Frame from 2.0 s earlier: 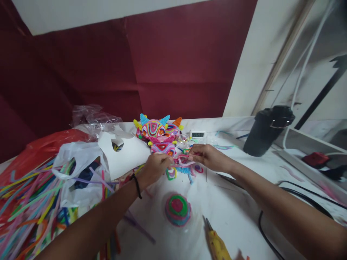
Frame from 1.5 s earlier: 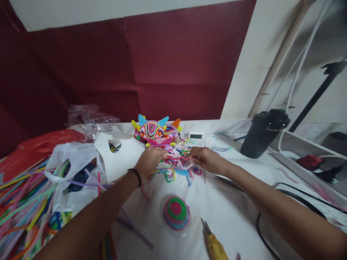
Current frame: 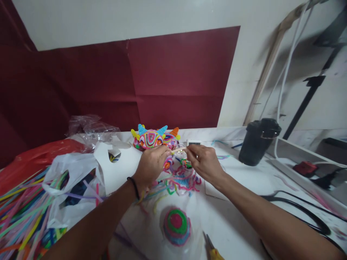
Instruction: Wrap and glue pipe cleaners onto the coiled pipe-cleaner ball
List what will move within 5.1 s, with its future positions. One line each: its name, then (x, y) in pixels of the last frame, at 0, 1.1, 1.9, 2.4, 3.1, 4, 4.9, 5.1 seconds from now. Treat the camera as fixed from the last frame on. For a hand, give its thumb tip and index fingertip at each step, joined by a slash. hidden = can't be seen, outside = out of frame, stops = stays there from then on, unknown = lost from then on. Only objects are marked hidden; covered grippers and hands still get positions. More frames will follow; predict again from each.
pale peach pipe cleaner: (178, 150) (180, 154) (182, 154) (176, 157) (181, 168) (176, 170) (181, 157) (182, 154)
left hand: (169, 151)/(174, 154) (179, 159)/(175, 167) (178, 160)/(175, 167) (171, 163)/(167, 171) (171, 179)/(171, 184) (174, 174)/(174, 183) (177, 167)/(178, 171) (177, 167)/(178, 169)
right hand: (187, 149)/(187, 158) (189, 153)/(188, 157) (193, 148)/(189, 150) (191, 146)/(191, 144) (188, 168)/(182, 168) (178, 172)/(178, 174) (182, 163)/(179, 167) (182, 165)/(180, 170)

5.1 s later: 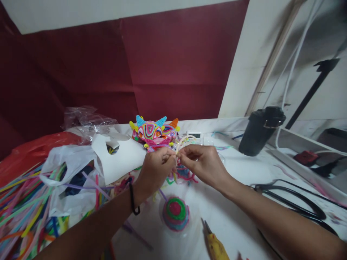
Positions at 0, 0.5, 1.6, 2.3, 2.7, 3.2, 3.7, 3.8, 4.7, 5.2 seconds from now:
multicolored coiled pipe-cleaner ball: (176, 213) (176, 213) (176, 213) (181, 197) (194, 164) (208, 158) (188, 122) (184, 124) (182, 128) (182, 132)
pale peach pipe cleaner: (180, 144) (181, 153) (201, 163) (234, 200) (243, 178) (270, 167) (229, 171) (223, 175) (215, 184) (212, 186)
left hand: (175, 157)/(177, 160) (178, 160)/(177, 168) (171, 212)/(170, 184) (181, 213)/(177, 175) (191, 185)/(179, 139) (194, 132)/(195, 129) (192, 138)/(175, 122) (190, 135)/(173, 122) (186, 136)/(173, 123) (184, 139)/(172, 124)
right hand: (181, 155)/(179, 160) (183, 155)/(179, 150) (196, 167)/(200, 174) (195, 184)/(196, 194) (216, 155)/(209, 162) (225, 143)/(216, 150) (212, 129)/(207, 133) (207, 131)/(203, 135) (200, 142)/(196, 146) (199, 146)/(193, 152)

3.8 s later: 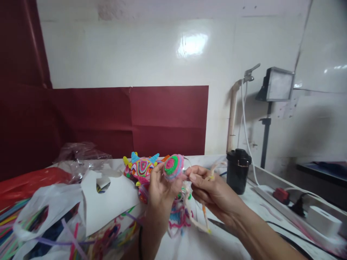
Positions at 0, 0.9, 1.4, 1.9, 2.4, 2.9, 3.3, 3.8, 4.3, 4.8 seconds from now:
multicolored coiled pipe-cleaner ball: (174, 167) (173, 170) (174, 173) (177, 171) (178, 171) (183, 196) (189, 198) (192, 195) (188, 192) (185, 193)
pale peach pipe cleaner: (204, 212) (200, 222) (199, 225) (202, 226) (213, 209) (219, 210) (219, 212) (215, 213) (219, 204) (205, 175)
left hand: (179, 176)/(166, 163) (176, 176)/(166, 163) (175, 179)/(166, 165) (176, 179)/(168, 163) (162, 170)/(163, 160) (169, 169)/(174, 173) (178, 174)/(181, 184) (182, 181)/(182, 184) (183, 182)/(183, 186) (183, 183)/(181, 188)
right hand: (190, 174)/(188, 176) (185, 183)/(185, 186) (185, 186)/(183, 191) (189, 183)/(186, 187) (192, 181)/(192, 186) (198, 191)/(197, 196) (201, 189)/(199, 192) (201, 185)/(198, 186) (205, 182)/(202, 172) (212, 174)/(214, 185)

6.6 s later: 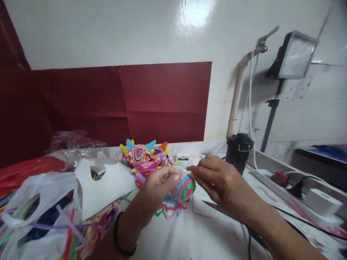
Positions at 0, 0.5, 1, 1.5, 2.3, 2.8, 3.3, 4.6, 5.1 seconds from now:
multicolored coiled pipe-cleaner ball: (184, 188) (183, 189) (183, 188) (183, 188) (184, 199) (186, 225) hidden (179, 215) (179, 215)
pale peach pipe cleaner: (186, 173) (185, 173) (185, 173) (187, 173) (195, 164) (195, 171) (194, 173) (198, 162) (197, 163)
left hand: (181, 175)/(182, 179) (180, 173)/(183, 179) (181, 175)/(180, 179) (182, 176)/(180, 179) (181, 185)/(182, 187) (186, 205)/(184, 215) unknown
right hand: (192, 175)/(189, 178) (193, 174)/(192, 182) (191, 175)/(189, 182) (191, 175)/(190, 182) (200, 163)/(200, 172) (199, 169)/(197, 176) (199, 170)/(200, 181) (202, 160)/(201, 169) (204, 162)/(200, 167)

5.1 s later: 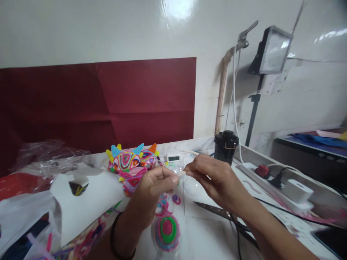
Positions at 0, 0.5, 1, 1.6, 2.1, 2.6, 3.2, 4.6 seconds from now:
pale peach pipe cleaner: (182, 173) (181, 172) (182, 178) (182, 177) (198, 144) (199, 158) (197, 153) (195, 160)
left hand: (179, 178)/(175, 183) (179, 178)/(180, 179) (182, 181)/(179, 183) (179, 180)/(174, 184) (173, 177)/(179, 176) (169, 175)/(173, 178) (169, 174)/(175, 174) (167, 177)/(172, 182)
right hand: (189, 172)/(186, 177) (187, 171)/(182, 174) (185, 176)/(184, 182) (186, 177)/(185, 183) (185, 174)/(184, 178) (183, 175)/(181, 180) (181, 174)/(182, 182) (177, 178)/(180, 188)

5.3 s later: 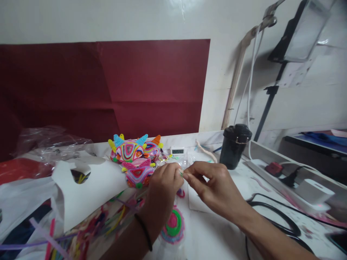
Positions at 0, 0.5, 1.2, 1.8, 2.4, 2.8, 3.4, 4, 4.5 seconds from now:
right hand: (185, 173)/(187, 184) (186, 170)/(186, 181) (185, 169)/(188, 179) (184, 169)/(188, 180) (185, 169)/(188, 179) (186, 170)/(185, 177) (189, 168)/(187, 175) (187, 169)/(185, 176) (188, 173)/(185, 179)

